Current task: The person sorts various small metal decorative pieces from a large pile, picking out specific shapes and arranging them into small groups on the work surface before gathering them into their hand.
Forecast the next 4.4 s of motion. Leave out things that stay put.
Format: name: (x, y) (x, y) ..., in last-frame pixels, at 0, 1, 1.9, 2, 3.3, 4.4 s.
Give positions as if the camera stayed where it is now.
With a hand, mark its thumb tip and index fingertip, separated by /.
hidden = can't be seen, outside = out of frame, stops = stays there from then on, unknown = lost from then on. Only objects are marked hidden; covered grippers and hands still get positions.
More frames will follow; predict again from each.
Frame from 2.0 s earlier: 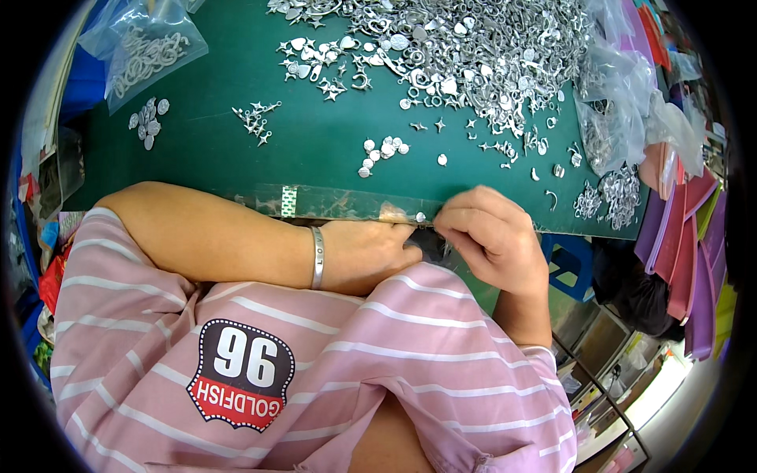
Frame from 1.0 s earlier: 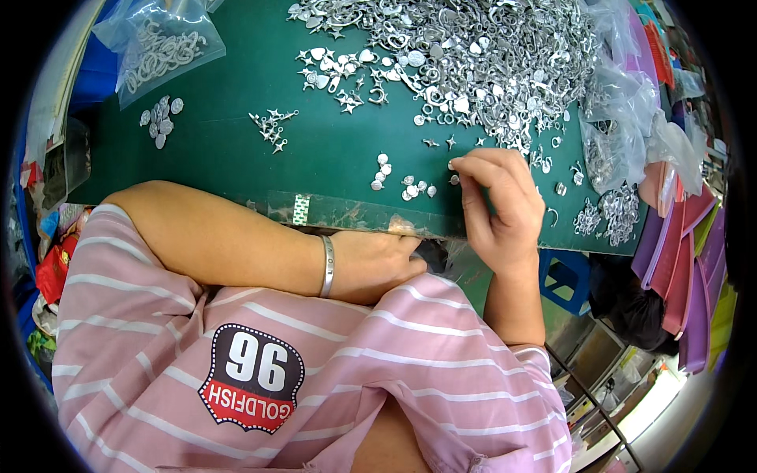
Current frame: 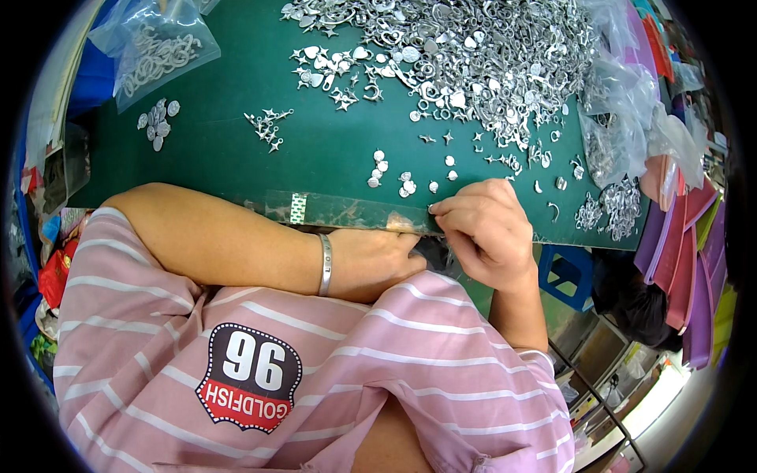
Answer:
right hand: (449, 222)/(448, 215) (470, 208)/(473, 200) (424, 218)/(415, 198) (426, 218)/(417, 197) (429, 207)/(431, 203) (441, 190)/(435, 182)

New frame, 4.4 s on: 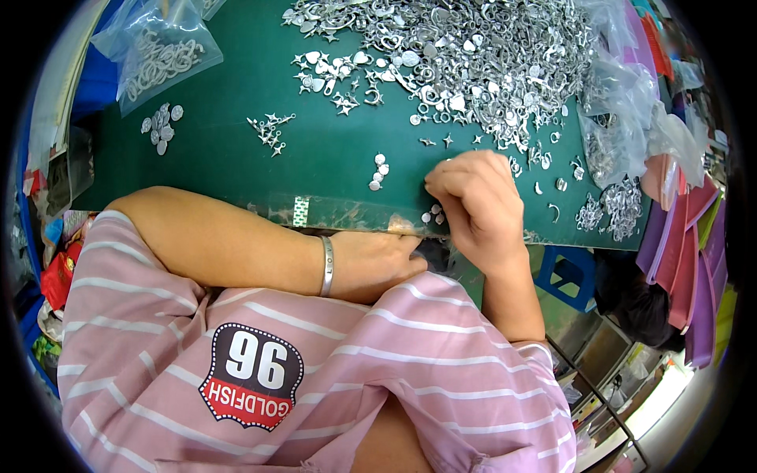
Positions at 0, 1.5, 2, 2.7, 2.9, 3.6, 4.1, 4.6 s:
clear plastic bag of metal charms: (438, 255) hidden hidden (439, 254) (440, 255) (446, 255) (453, 255) (458, 257)
left hand: (397, 291)/(410, 271) (403, 285)/(418, 268) (407, 284)/(406, 271) (399, 284)/(405, 268) (414, 291)/(438, 271) (389, 284)/(403, 267) (395, 284)/(408, 267) (394, 293)/(415, 271)
right hand: (442, 193)/(436, 185) (404, 197)/(393, 189) (399, 179)/(393, 173) (419, 183)/(406, 160) (408, 223)/(389, 193) (462, 183)/(452, 160) (509, 67)/(501, 54) unknown

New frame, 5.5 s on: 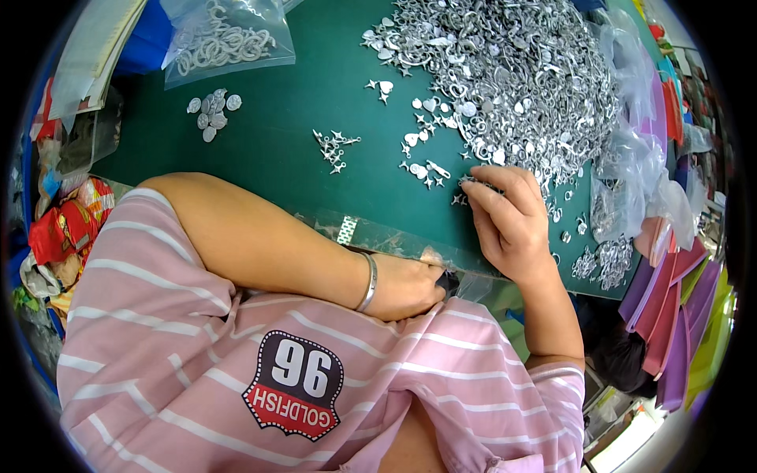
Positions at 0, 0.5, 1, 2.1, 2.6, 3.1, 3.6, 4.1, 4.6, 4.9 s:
oblong silver clasp piece: (439, 169) (439, 186) hidden hidden hidden hidden hidden hidden hidden hidden
left hand: (415, 306)/(421, 295) (416, 307)/(421, 295) (406, 303)/(414, 292) (404, 309)/(419, 295) (401, 312)/(416, 296) (391, 311)/(414, 295) (388, 314)/(419, 294) (395, 313)/(419, 291) (395, 313)/(417, 293) (400, 311)/(416, 294)
right hand: (474, 205)/(467, 182) (453, 193)/(454, 178) (610, 177)/(616, 168) (507, 217)/(514, 203) (527, 227)/(530, 213) (496, 231)/(504, 224) (547, 216)/(551, 207) (513, 231)/(522, 223) (531, 237)/(537, 230) (521, 235)/(528, 227)

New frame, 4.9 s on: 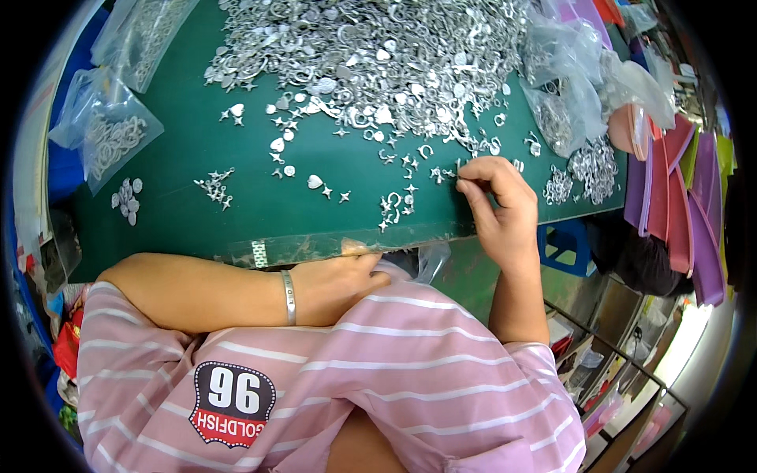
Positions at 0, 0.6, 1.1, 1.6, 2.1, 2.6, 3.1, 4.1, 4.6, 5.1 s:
silver ring charm: (452, 175) (374, 162) hidden hidden hidden hidden hidden hidden hidden hidden
left hand: (367, 307)/(378, 284) (373, 305)/(385, 283) (374, 302)/(381, 287) (374, 304)/(384, 284) (386, 294)/(392, 280) (392, 301)/(403, 287) (386, 295)/(391, 282) (375, 304)/(386, 284) (369, 304)/(382, 286) (369, 306)/(383, 285)
right hand: (463, 185)/(465, 174) (387, 159)/(378, 149) (438, 199)/(430, 190) (430, 222)/(430, 213) (294, 88)/(286, 78) outside (249, 69)/(236, 61) (358, 118)/(356, 105) (433, 31)/(402, 14) (435, 15)/(428, 16)

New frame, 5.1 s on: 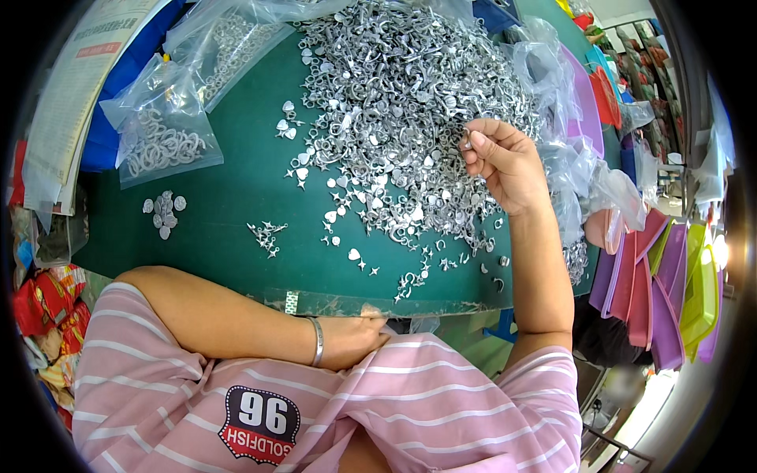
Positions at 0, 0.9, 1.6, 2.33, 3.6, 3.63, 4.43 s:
left hand: (359, 358)/(374, 342) (366, 360)/(374, 344) (359, 360)/(369, 348) (355, 360)/(376, 343) (338, 341)/(365, 334) (337, 339)/(365, 334) (352, 361)/(372, 340)
right hand: (472, 131)/(466, 129) (413, 163)/(418, 160) (468, 199)/(453, 185) (404, 239)/(410, 230) (612, 151)/(609, 147) (603, 150)/(602, 144) (510, 228)/(505, 211)

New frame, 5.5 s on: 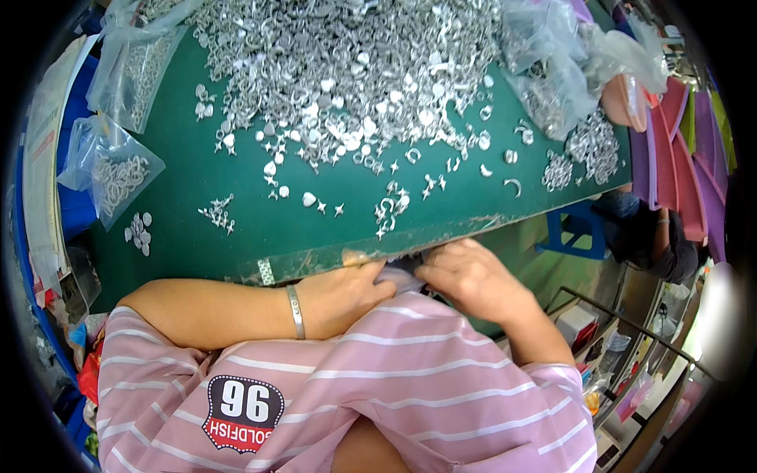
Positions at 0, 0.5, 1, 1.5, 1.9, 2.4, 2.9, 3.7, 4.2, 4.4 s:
clear plastic bag of metal charms: (412, 267) (544, 216) outside outside hidden hidden hidden hidden hidden hidden
left hand: (375, 312)/(387, 290) (386, 313)/(426, 257) (389, 309)/(427, 264) (382, 326)/(417, 265) (382, 320)/(410, 270) (388, 289)/(396, 276) (374, 213)/(375, 198) (319, 179)/(312, 175) (297, 202)/(300, 189) (320, 210)/(324, 194)
right hand: (437, 292)/(431, 280) (599, 247)/(604, 244) unknown

